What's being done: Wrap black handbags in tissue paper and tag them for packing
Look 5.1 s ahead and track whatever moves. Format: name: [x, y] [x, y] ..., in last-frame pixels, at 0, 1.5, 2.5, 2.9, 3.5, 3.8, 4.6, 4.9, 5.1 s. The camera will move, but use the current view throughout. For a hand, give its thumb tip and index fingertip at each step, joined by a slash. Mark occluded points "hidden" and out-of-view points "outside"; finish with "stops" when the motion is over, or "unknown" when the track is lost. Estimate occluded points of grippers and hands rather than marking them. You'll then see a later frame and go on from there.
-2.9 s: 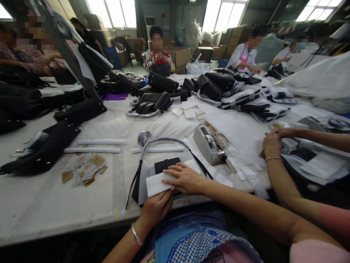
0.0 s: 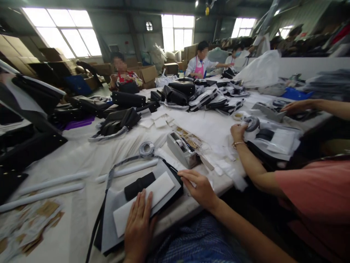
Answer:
black handbag with wrapped strap: [139, 201] [139, 201] [139, 201] [139, 201] [139, 201] [139, 201] [133, 200] [129, 187] [127, 185]
white rectangular foam pad: [144, 202] [146, 200] [140, 205] [162, 185] [143, 203] [143, 204] [129, 198] [115, 185] [113, 184]
white foam tube: [127, 171] [156, 224] hidden hidden hidden hidden [148, 200] [130, 191] [128, 189]
white tissue paper strip: [183, 168] [183, 168] [183, 168] [183, 168] [183, 168] [183, 168] [183, 168] [183, 168] [179, 175]
left hand: [153, 211]/[151, 194] [155, 211]/[153, 193] [138, 221]/[152, 205] unknown
right hand: [183, 179]/[176, 176] [180, 207]/[173, 205] [167, 203]/[159, 201] [163, 203]/[157, 200] [169, 211]/[160, 209] [185, 209]/[182, 206] [150, 225]/[149, 205] [176, 185]/[168, 179] [186, 173]/[177, 170]

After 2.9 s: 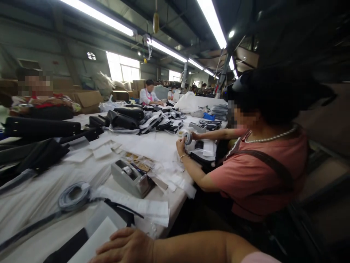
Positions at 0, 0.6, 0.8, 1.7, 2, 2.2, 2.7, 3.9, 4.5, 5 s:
black handbag with wrapped strap: [85, 241] [85, 241] [85, 241] outside outside outside outside outside outside outside
white rectangular foam pad: [98, 241] outside outside outside outside outside outside outside outside outside
white tissue paper strip: [137, 206] [137, 206] [137, 206] [137, 206] [137, 206] [127, 211] [124, 212] outside outside outside
right hand: outside outside [133, 257]/[130, 255] outside [121, 228]/[108, 225] [137, 204]/[125, 205] [122, 209]/[121, 212] [84, 217]/[71, 216] [99, 252]/[91, 248] [83, 219]/[78, 218]

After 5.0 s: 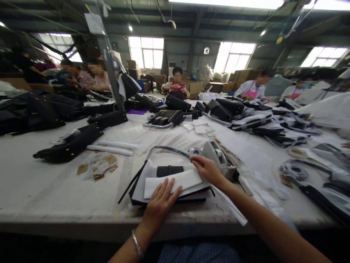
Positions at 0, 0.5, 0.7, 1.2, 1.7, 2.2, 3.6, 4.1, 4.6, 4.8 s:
white tissue paper strip: [188, 216] [186, 165] [186, 165] [184, 164] [183, 156] [185, 173] [187, 175] [190, 184] [188, 181] [190, 191]
left hand: [170, 197]/[181, 187] [166, 204]/[180, 195] [166, 203]/[179, 194] [166, 201]/[178, 192] [163, 194]/[175, 187] [163, 195]/[174, 186] [180, 205]/[183, 189] [178, 201]/[185, 187] [178, 202]/[188, 190] [180, 204]/[188, 192]
right hand: [194, 163]/[190, 160] [181, 160]/[184, 159] [182, 160]/[185, 160] [176, 159]/[178, 159] [184, 161]/[186, 144] [188, 191]/[184, 179] [192, 180]/[191, 182] [196, 200]/[193, 203] [193, 188]/[186, 184] [189, 188]/[188, 189]

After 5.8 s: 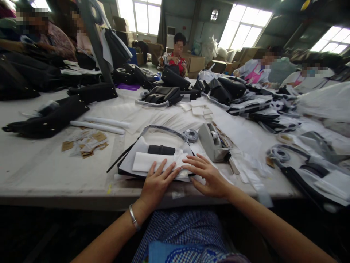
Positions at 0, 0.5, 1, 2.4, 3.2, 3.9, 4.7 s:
white tissue paper strip: [182, 165] [181, 169] [181, 174] [182, 195] [183, 204] [180, 169] [184, 172]
right hand: [193, 177]/[182, 167] [187, 184]/[180, 184] [187, 187]/[181, 186] [189, 204]/[180, 201] [191, 207]/[181, 206] [183, 170]/[177, 171] [181, 167]/[176, 159]

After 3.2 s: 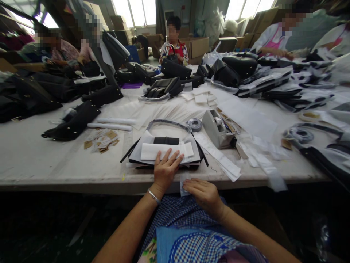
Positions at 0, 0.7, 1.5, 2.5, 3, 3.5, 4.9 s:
white tissue paper strip: [185, 186] [182, 157] [186, 159] hidden [185, 154] [184, 155] [183, 159]
small piece of clear tape: hidden hidden hidden hidden [236, 136] [234, 139] [180, 155]
right hand: [192, 189]/[183, 189] [185, 157]/[179, 158] [184, 155]/[178, 148] unknown

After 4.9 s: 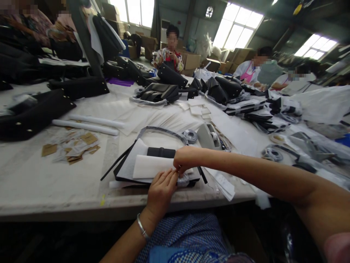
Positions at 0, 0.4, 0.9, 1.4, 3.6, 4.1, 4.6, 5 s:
black handbag with wrapped strap: [157, 164] [157, 164] [157, 164] [157, 164] [154, 154] [155, 152] [158, 150] [156, 149]
white rectangular foam pad: [161, 167] [161, 167] [161, 167] [161, 167] [159, 148] [157, 146] [158, 143] [155, 143]
white foam tube: [143, 183] [143, 183] [143, 183] [143, 183] [163, 160] [162, 159] [163, 159] [161, 154]
white tissue paper strip: [183, 178] [183, 177] [182, 173] [184, 174] [177, 139] [176, 135] stops
white tissue paper strip: hidden hidden [221, 178] [221, 178] [221, 178] [212, 167] [208, 161] [189, 177]
left hand: [175, 181]/[179, 173] [174, 181]/[180, 173] [172, 181]/[179, 174] [175, 181]/[179, 173] [144, 178]/[142, 160] [145, 175]/[142, 159] stops
right hand: [181, 176]/[179, 171] [179, 175]/[181, 163] [179, 149]/[178, 143] [178, 170]/[176, 147] [167, 187]/[164, 178] [208, 167]/[206, 167] [206, 162]/[205, 163] [188, 182]/[185, 179]

